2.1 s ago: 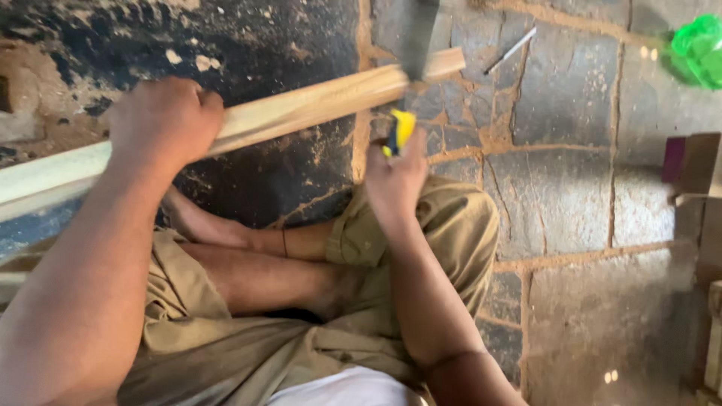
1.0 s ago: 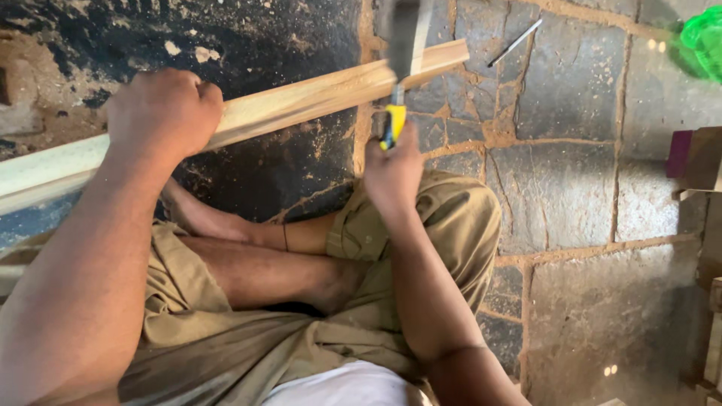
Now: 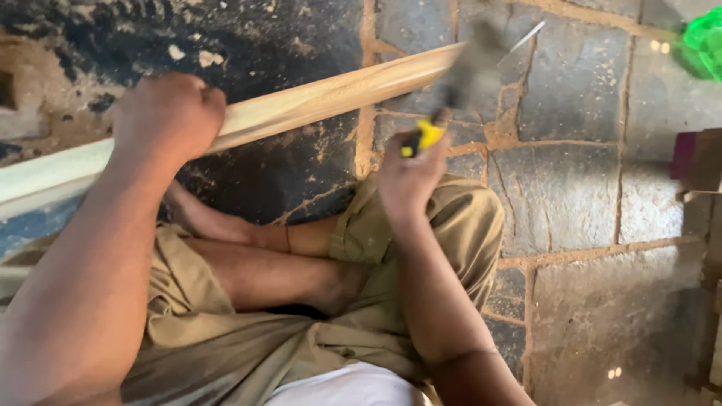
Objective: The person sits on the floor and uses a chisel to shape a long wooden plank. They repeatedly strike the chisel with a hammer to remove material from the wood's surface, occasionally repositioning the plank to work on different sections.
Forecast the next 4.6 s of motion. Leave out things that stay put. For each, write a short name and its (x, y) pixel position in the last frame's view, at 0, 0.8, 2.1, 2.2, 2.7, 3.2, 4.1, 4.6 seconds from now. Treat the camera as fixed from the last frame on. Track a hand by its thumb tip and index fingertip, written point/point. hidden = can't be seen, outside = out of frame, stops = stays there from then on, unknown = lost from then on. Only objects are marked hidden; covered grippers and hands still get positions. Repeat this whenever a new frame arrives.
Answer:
wide chisel with yellow and black handle: (440, 113) (413, 102) (429, 97) (470, 107) (425, 97) (417, 99) (473, 96) (435, 94)
right hand: (402, 133)/(416, 127) (388, 134)/(403, 125) (401, 139)/(416, 125) (421, 129)/(437, 130) (396, 133)/(412, 121) (393, 141)/(407, 137) (423, 119)/(439, 120) (406, 123)/(429, 106)

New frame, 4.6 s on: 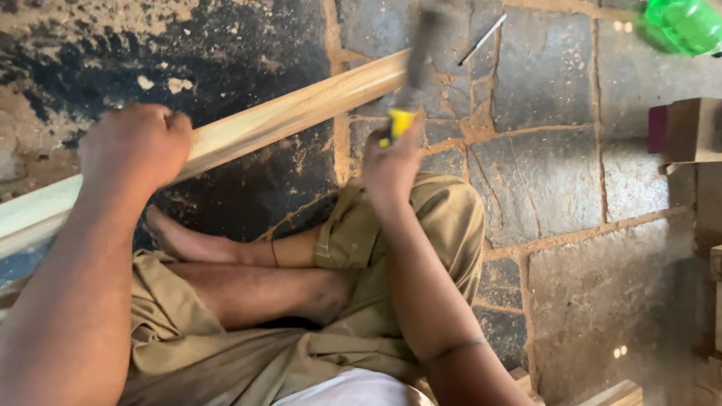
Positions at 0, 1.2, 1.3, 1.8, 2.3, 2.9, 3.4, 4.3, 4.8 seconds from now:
long wooden plank: (205, 145) (110, 193) (112, 191) (46, 235) (92, 187) (146, 170) (170, 159) stops
wide chisel with yellow and black handle: (407, 98) (453, 61) (456, 61) (417, 35) (445, 84) (357, 101) (342, 135) (306, 146) (323, 134)
left hand: (178, 118)/(171, 126) (237, 149)/(230, 137) (232, 149)/(229, 139) (163, 178)/(156, 168) (182, 169)/(182, 151) (121, 111)/(110, 129) (127, 113)/(112, 126) (117, 126)/(104, 134) (120, 124)/(103, 131)
right hand: (381, 128)/(402, 110) (433, 51)/(426, 51) (431, 53)/(424, 51) (384, 65)/(383, 43) (406, 106)/(405, 91) (321, 122)/(325, 115) (311, 167)/(321, 160) (302, 178)/(307, 171) (309, 173)/(311, 167)

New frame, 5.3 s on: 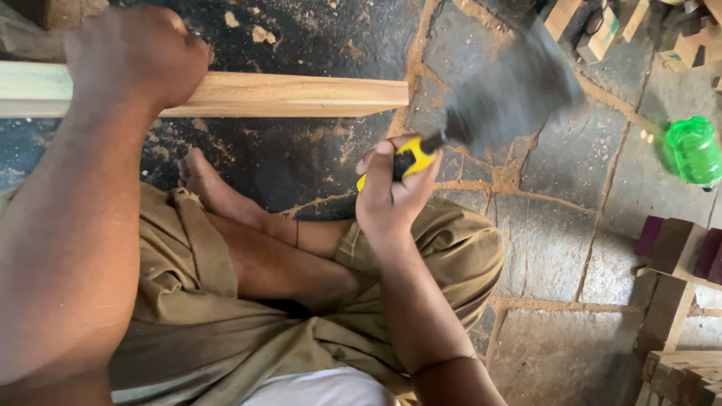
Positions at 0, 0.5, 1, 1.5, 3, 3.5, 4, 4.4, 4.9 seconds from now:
wide chisel with yellow and black handle: (437, 140) (377, 129) (341, 114) (387, 124) (363, 114) (409, 124) (419, 150) (415, 148) (369, 120)
left hand: (187, 43)/(175, 46) (187, 51)/(172, 52) (182, 44)/(170, 60) (189, 48)/(174, 50) (173, 45)/(163, 42) (178, 47)/(167, 46) (175, 49)/(162, 60) (174, 45)/(163, 48) (172, 44)/(165, 36)
right hand: (386, 151)/(395, 151) (344, 145)/(355, 143) (327, 145)/(338, 139) (355, 155)/(360, 151) (342, 144)/(353, 142) (365, 146)/(379, 147) (374, 148)/(388, 150) (376, 153)/(389, 153) (350, 153)/(362, 136)

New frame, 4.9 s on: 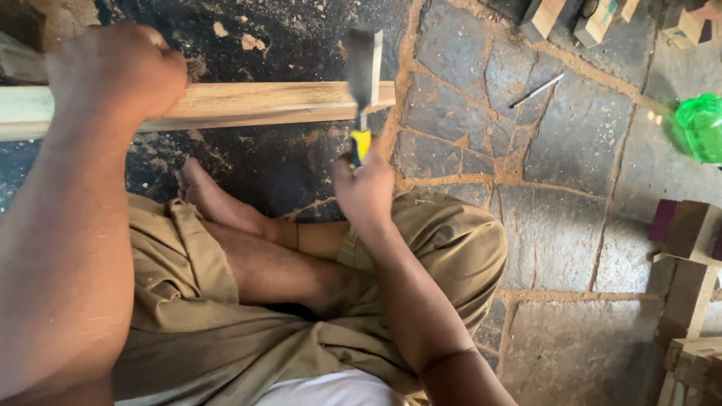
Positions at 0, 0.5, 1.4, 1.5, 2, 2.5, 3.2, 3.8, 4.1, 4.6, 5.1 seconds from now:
wide chisel with yellow and black handle: (362, 120) (398, 113) (430, 137) (388, 123) (377, 120) (426, 126) (405, 118) (388, 121) (416, 134) (378, 119) (398, 109)
left hand: (164, 57)/(159, 49) (165, 61)/(159, 57) (167, 64)/(163, 57) (165, 64)/(161, 55) (159, 61)/(158, 48) (167, 62)/(159, 58) (163, 55)/(150, 35) (157, 63)/(154, 55) (158, 59)/(150, 54) (164, 61)/(160, 50) (161, 55)/(154, 44)
right hand: (346, 153)/(356, 136) (369, 147)/(381, 136) (383, 146)/(399, 142) (366, 149)/(380, 137) (361, 154)/(374, 144) (389, 152)/(407, 146) (380, 156)/(391, 147) (373, 149)/(386, 132) (383, 152)/(399, 144) (364, 155)/(384, 136) (374, 151)/(387, 141)

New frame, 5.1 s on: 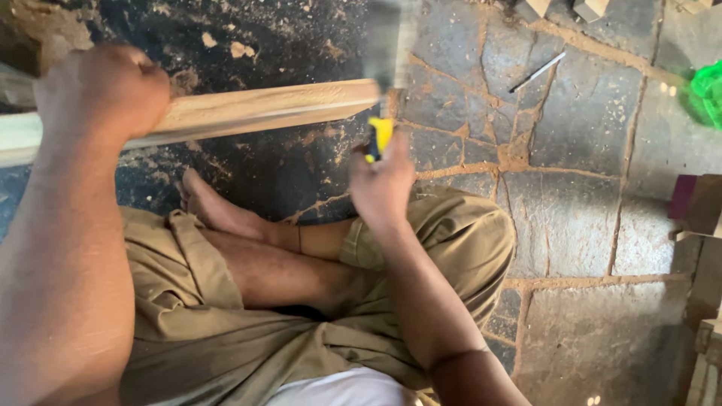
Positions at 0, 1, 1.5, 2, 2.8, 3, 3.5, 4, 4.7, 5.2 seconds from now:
long wooden plank: (180, 117) (178, 122) (177, 121) (179, 121) (171, 122) stops
wide chisel with yellow and black handle: (384, 107) (402, 135) (380, 123) (429, 126) (439, 118) (377, 116) (417, 108) (453, 123) (440, 123) (428, 128)
left hand: (148, 76)/(142, 67) (149, 79)/(141, 76) (146, 81)/(141, 73) (145, 80)/(138, 75) (138, 81)/(137, 78) (142, 85)/(127, 71) (136, 81)/(130, 66) (141, 79)/(136, 77) stops
right hand: (364, 151)/(375, 140) (375, 152)/(390, 148) (364, 158)/(380, 145) (391, 151)/(406, 149) (399, 140)/(414, 143) (365, 155)/(380, 141) (387, 147)/(401, 138) (408, 135)/(424, 138) (399, 158)/(415, 153) (393, 149)/(412, 143)

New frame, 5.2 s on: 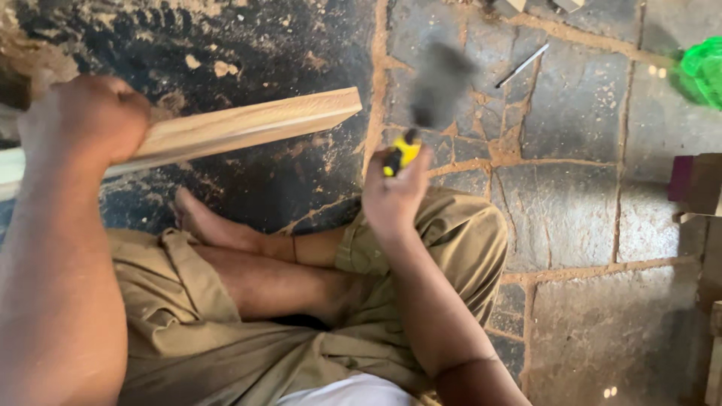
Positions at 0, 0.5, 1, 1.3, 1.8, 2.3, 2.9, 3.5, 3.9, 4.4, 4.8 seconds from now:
long wooden plank: (160, 140) (163, 140) (162, 140) (163, 139) (168, 141) (169, 145) (168, 142) (173, 139) (171, 139) (169, 142) (206, 145)
wide chisel with yellow and black handle: (414, 131) (381, 121) (417, 126) (394, 125) (407, 122) (360, 124) (364, 128) (319, 128) (305, 133) (298, 135) (469, 153)
left hand: (133, 103)/(127, 95) (131, 104)/(126, 95) (128, 105)/(125, 95) (129, 104)/(124, 92) (133, 106)/(129, 98) (136, 108)/(135, 96) (140, 98)/(132, 93) (141, 97)/(133, 94) (137, 101)/(129, 92) (148, 186)/(101, 136) (177, 179)/(149, 159)
right hand: (381, 153)/(399, 146) (369, 160)/(384, 142) (386, 164)/(400, 157) (373, 167)/(388, 158) (375, 156)/(389, 150) (348, 158)/(362, 144) (345, 167)/(358, 156) (304, 159)/(316, 145) (297, 167)/(309, 149) (303, 177)/(317, 154) (419, 182)/(436, 176)

